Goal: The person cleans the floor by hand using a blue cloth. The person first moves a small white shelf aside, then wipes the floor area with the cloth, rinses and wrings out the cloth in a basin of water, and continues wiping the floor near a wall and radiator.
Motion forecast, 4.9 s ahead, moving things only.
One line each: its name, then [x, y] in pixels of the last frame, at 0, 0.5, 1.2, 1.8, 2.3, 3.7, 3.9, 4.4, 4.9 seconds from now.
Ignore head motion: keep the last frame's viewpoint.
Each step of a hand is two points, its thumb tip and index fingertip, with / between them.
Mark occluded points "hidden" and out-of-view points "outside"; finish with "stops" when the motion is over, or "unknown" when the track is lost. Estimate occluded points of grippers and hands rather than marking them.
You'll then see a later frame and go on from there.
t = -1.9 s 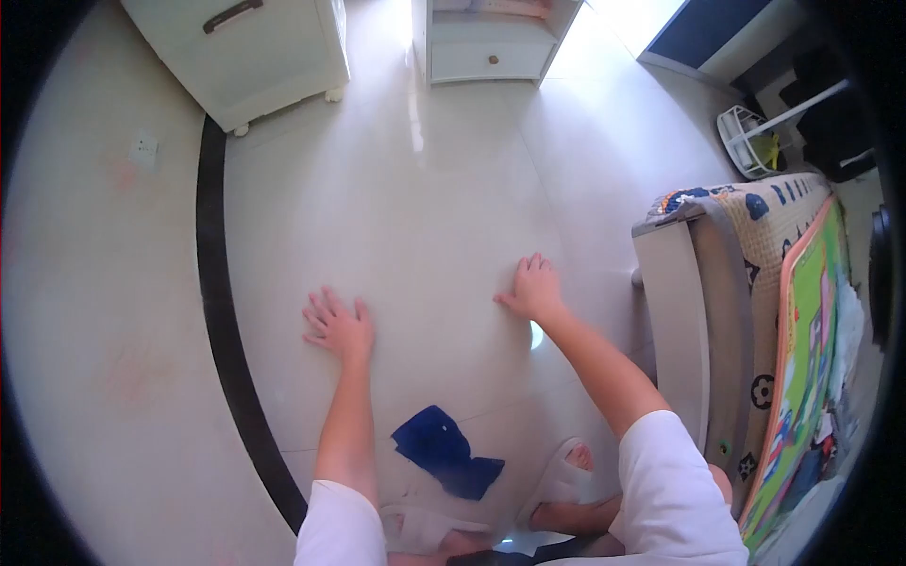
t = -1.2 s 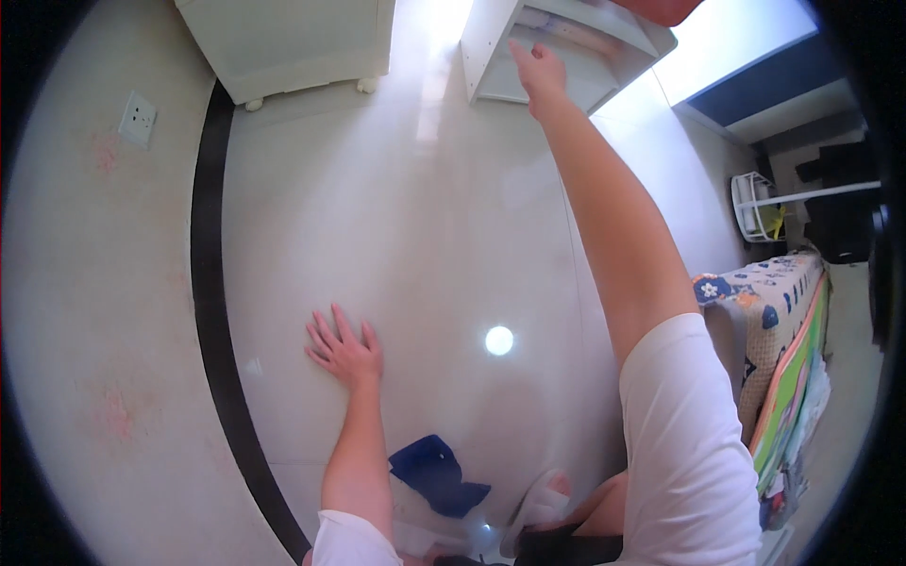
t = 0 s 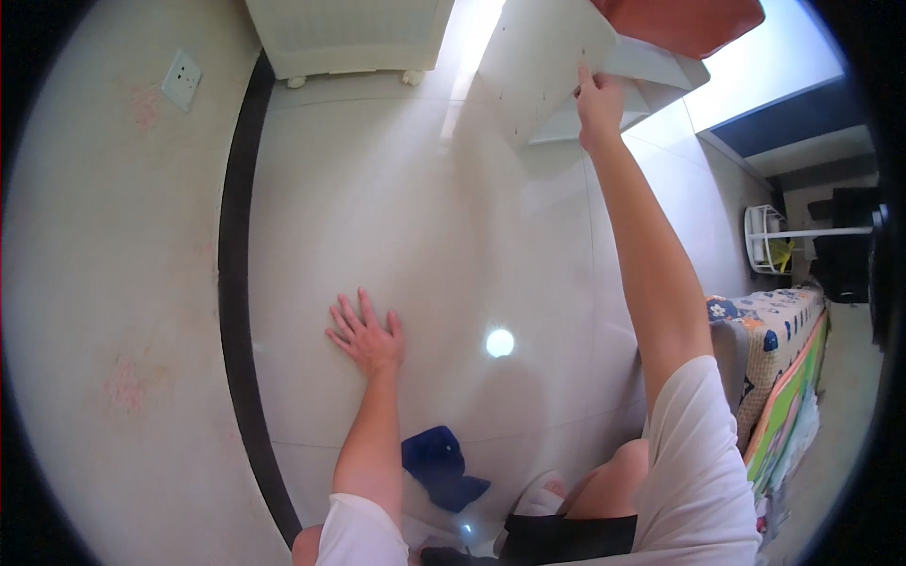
small white shelf: [573, 74] [559, 104] [527, 162] [515, 167] [423, 190] [236, 169] [248, 170] [243, 139] [242, 124]
right hand: [579, 67]/[574, 77] [569, 137]/[560, 142] [608, 233]/[603, 208] [620, 153]/[605, 134] [577, 145]/[544, 124] [353, 199]/[345, 155] [292, 222]/[309, 200] [292, 177]/[304, 162] [285, 166]/[294, 153]

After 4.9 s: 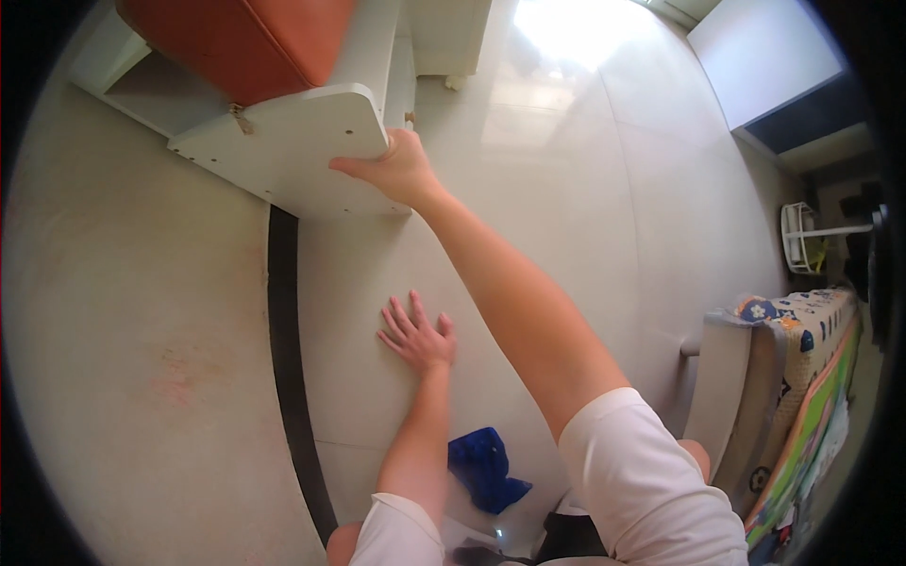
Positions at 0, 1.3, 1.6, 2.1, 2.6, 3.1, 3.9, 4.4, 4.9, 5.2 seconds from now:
blue cloth: [486, 470] [517, 456] [608, 406] [481, 388] [408, 442] [385, 418] [443, 453] [469, 479] [481, 502] [484, 490]
left hand: [442, 316]/[411, 291] [407, 366]/[395, 327] [374, 423]/[353, 396] [344, 443]/[320, 426] [342, 443]/[317, 426] [394, 421]/[381, 394] [440, 474]/[443, 448] [447, 499]/[454, 474] [481, 509]/[470, 482] [471, 483]/[468, 462]
right hand: [335, 166]/[343, 153] [522, 445]/[527, 418] [630, 384]/[643, 360] [462, 370]/[458, 339] [384, 456]/[359, 443] [405, 431]/[396, 408] [477, 457]/[457, 449] [495, 493]/[480, 472] [488, 500]/[487, 480] [485, 473]/[476, 462]

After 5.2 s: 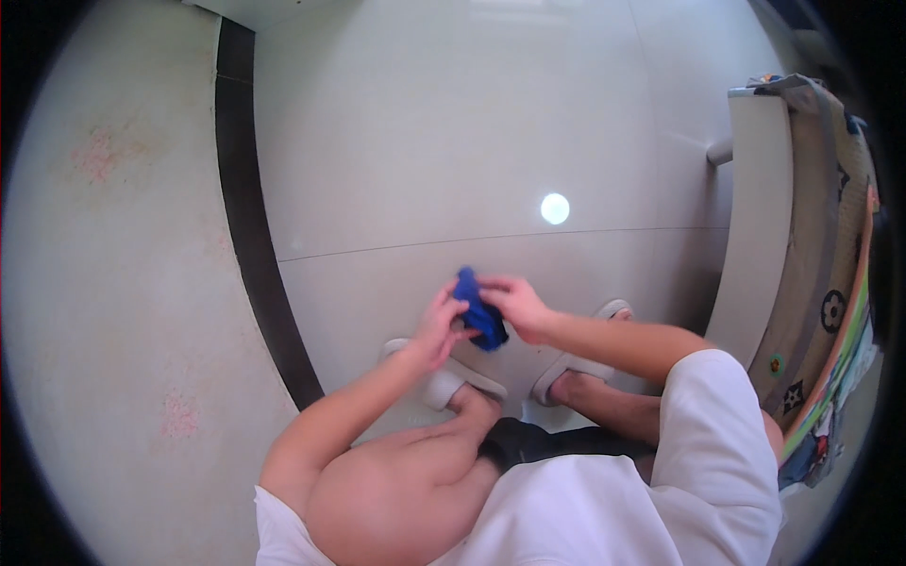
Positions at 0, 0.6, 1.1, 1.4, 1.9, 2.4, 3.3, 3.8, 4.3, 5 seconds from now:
blue cloth: [480, 311] [496, 214] hidden hidden hidden hidden outside outside outside outside
left hand: [464, 302]/[461, 281] [474, 195]/[465, 149] unknown
right hand: [481, 290]/[470, 279] [502, 165]/[474, 148] unknown

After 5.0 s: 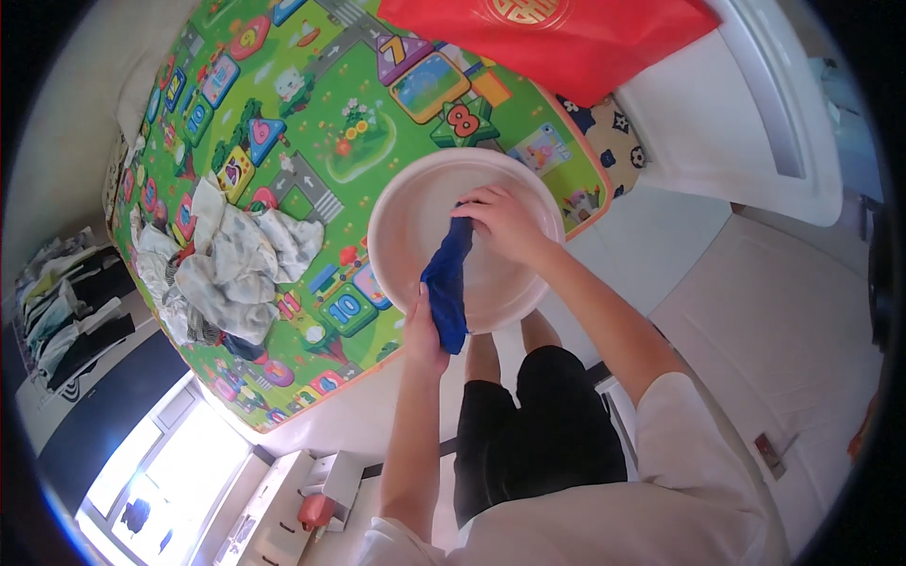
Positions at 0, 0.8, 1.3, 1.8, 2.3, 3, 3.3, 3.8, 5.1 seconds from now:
blue cloth: [447, 283] [452, 303] [451, 265] [465, 237] [458, 237] [461, 277] [470, 238] [473, 231] [476, 246]
left hand: [414, 281]/[437, 276] [411, 327]/[452, 303] [451, 302]/[447, 281] [455, 273]/[436, 252] [460, 249]/[452, 241] [443, 331]/[439, 322] [440, 283]/[428, 268] [460, 261]/[452, 230] [460, 234]/[467, 246]
right hand: [479, 224]/[456, 213] [484, 280]/[479, 254] [504, 262]/[498, 244] [499, 263]/[490, 241] [492, 254]/[485, 234] [500, 232]/[501, 229] [518, 235]/[522, 228] [493, 247]/[484, 223] [480, 227]/[479, 239]

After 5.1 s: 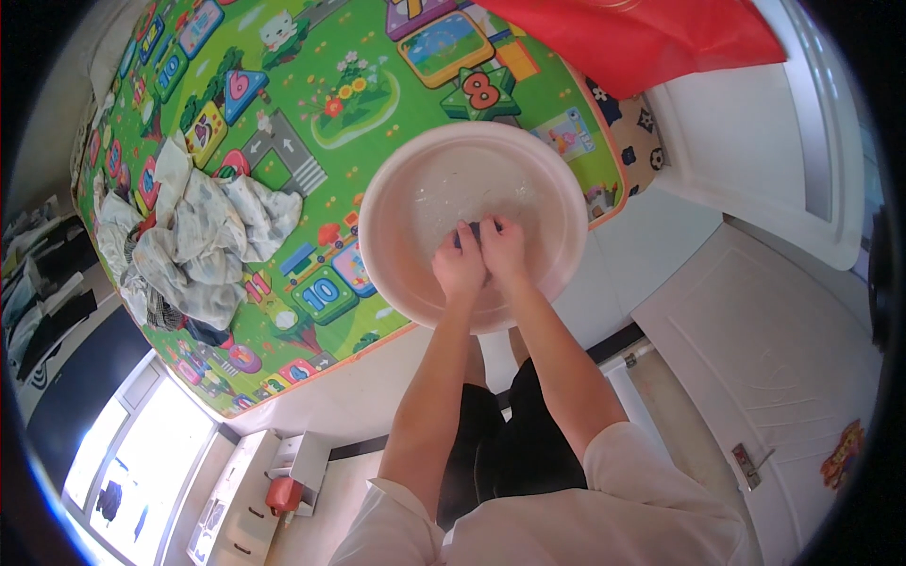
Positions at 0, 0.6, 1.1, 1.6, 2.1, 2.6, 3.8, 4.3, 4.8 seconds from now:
blue cloth: [476, 233] [473, 239] [476, 236] [460, 275] [480, 251] [470, 251] [445, 246] [437, 242] [433, 244]
left hand: [461, 220]/[466, 233] [471, 262]/[460, 235] [475, 250]/[467, 230] [436, 251]/[465, 237] [469, 238]/[477, 250] [448, 238]/[464, 251] [455, 268]/[441, 248] [435, 276]/[425, 256] [423, 271]/[422, 254]
right hand: [483, 213]/[479, 225] [499, 257]/[503, 238] [500, 255]/[497, 237] [489, 296]/[477, 284] [492, 230]/[484, 239] [483, 225]/[477, 240] [450, 282]/[442, 251] [441, 262]/[439, 245] [452, 274]/[453, 239]

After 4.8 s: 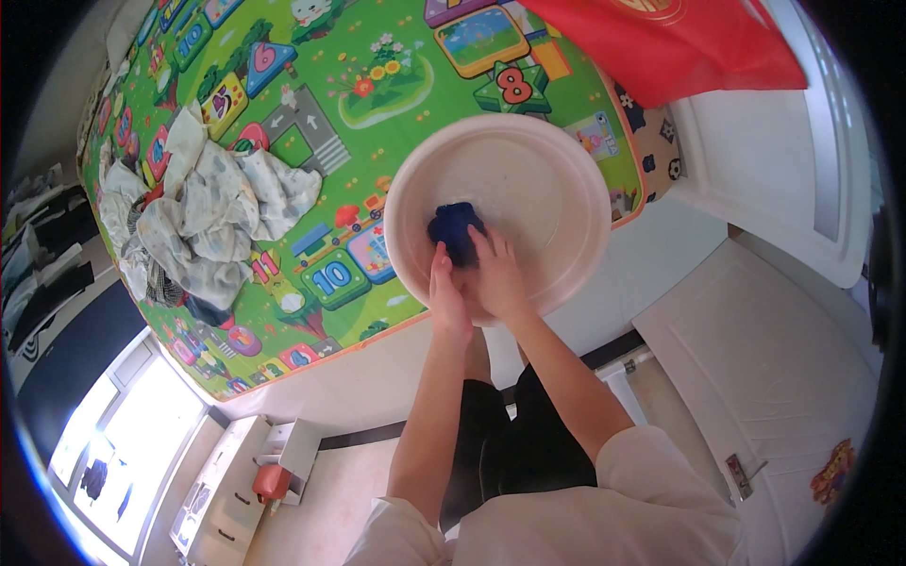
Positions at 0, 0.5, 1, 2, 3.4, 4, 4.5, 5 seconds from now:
blue cloth: [454, 232] [457, 232] [475, 243] [459, 219] [481, 256] [474, 276] [488, 297] [498, 317]
left hand: [443, 258]/[442, 241] [446, 263]/[440, 245] [444, 244]/[471, 231] [464, 253]/[456, 236] [447, 291]/[455, 285] [402, 306]/[417, 291] [445, 327]/[461, 320] [456, 369]/[473, 345]
right hand: [472, 264]/[475, 229] [470, 243]/[478, 223] [504, 264]/[494, 254] [477, 242]/[476, 227] [507, 297]/[508, 284] [570, 246]/[567, 254] [502, 292]/[508, 260] [502, 278]/[505, 258]

